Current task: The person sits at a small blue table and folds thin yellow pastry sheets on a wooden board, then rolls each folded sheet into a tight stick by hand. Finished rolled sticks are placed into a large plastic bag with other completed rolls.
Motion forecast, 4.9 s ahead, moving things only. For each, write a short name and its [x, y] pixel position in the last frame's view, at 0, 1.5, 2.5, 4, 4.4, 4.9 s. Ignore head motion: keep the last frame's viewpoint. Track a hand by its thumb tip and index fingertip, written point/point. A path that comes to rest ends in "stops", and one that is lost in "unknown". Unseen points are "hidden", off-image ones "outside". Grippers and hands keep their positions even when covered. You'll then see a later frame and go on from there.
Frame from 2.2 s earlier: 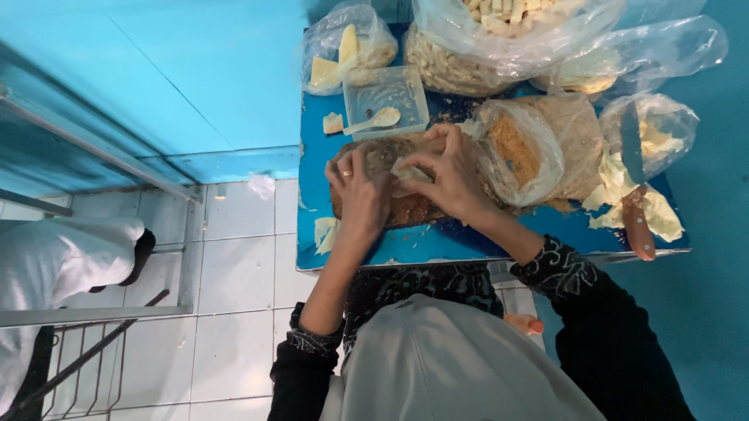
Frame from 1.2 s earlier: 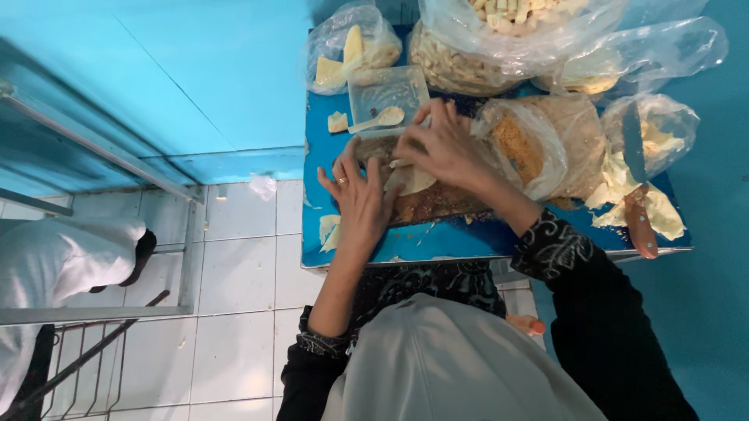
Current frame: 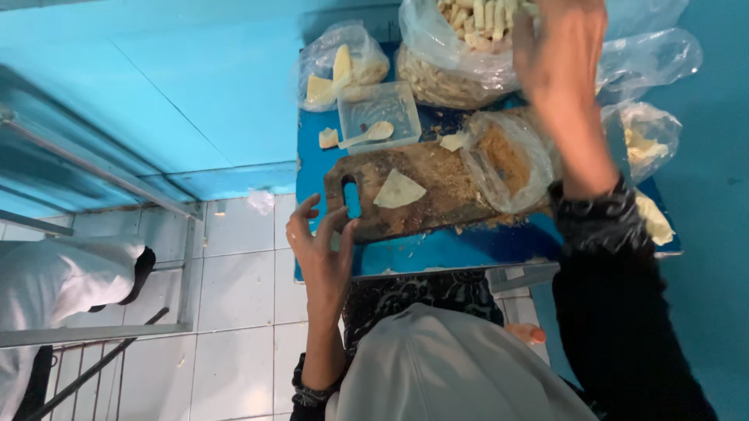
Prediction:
left hand: [358, 224]/[345, 210] [385, 198]/[378, 192] [387, 198]/[381, 181] [389, 194]/[384, 183] [386, 193]/[388, 183] [355, 192]/[355, 168]

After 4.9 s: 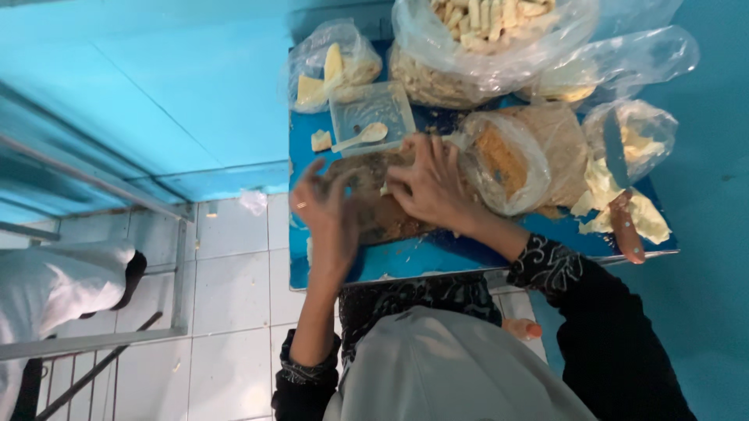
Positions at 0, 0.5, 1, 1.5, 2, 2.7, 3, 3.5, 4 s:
triangular yellow pastry sheet: [385, 189] [383, 185] [371, 188] outside hidden hidden hidden hidden hidden
folded yellow pastry sheets: [334, 62] [334, 62] [334, 62] [334, 62] [340, 126] [349, 219] [425, 179] [413, 196] [397, 200]
yellow pastry scrap: [320, 253] [320, 253] [320, 253] [326, 248] [325, 236] [328, 256] stops
left hand: [350, 201]/[350, 176] [271, 253]/[262, 241] [314, 254]/[303, 247] [308, 243]/[310, 229] [310, 237]/[296, 197] [303, 248]/[294, 209] [319, 239]/[312, 220] [395, 217]/[393, 207] [402, 211]/[402, 210]
right hand: [391, 186]/[394, 178] [384, 180]/[390, 174] [376, 192]/[383, 184] outside [292, 70]/[291, 45] [334, 204]/[317, 182] [415, 183]/[412, 152] [421, 196]/[417, 163] [417, 208]/[424, 172]

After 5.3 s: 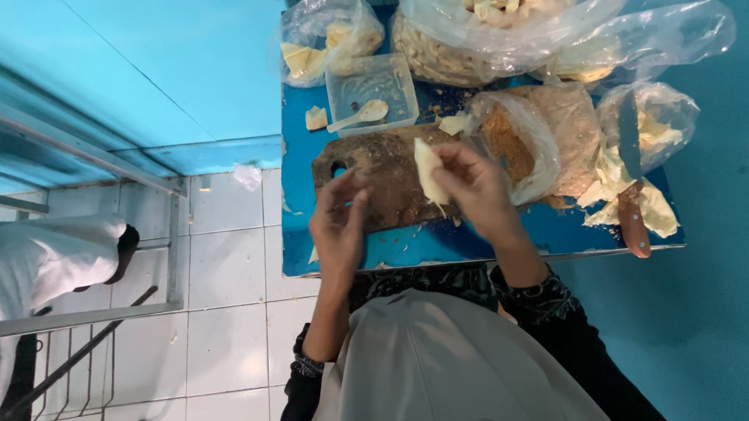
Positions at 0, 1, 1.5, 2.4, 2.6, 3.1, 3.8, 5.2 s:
folded yellow pastry sheets: [429, 171] [384, 197] [384, 205] [365, 215] [380, 217] [369, 227] [336, 216] [390, 199]
thin yellow pastry sheet: hidden hidden hidden hidden hidden [390, 201] [374, 198] hidden
left hand: [365, 195]/[355, 172] [374, 212]/[384, 206] [384, 212]/[380, 212] [358, 228]/[366, 222] [360, 226]/[367, 221] [340, 223]/[348, 224] [312, 227]/[320, 227] [379, 221]/[380, 197]
right hand: [430, 177]/[423, 158] [397, 215]/[398, 198] [406, 207]/[399, 201] [377, 226]/[378, 214] [390, 218]/[387, 213] [406, 198]/[400, 194] [379, 219]/[381, 200] [400, 178]/[387, 168]

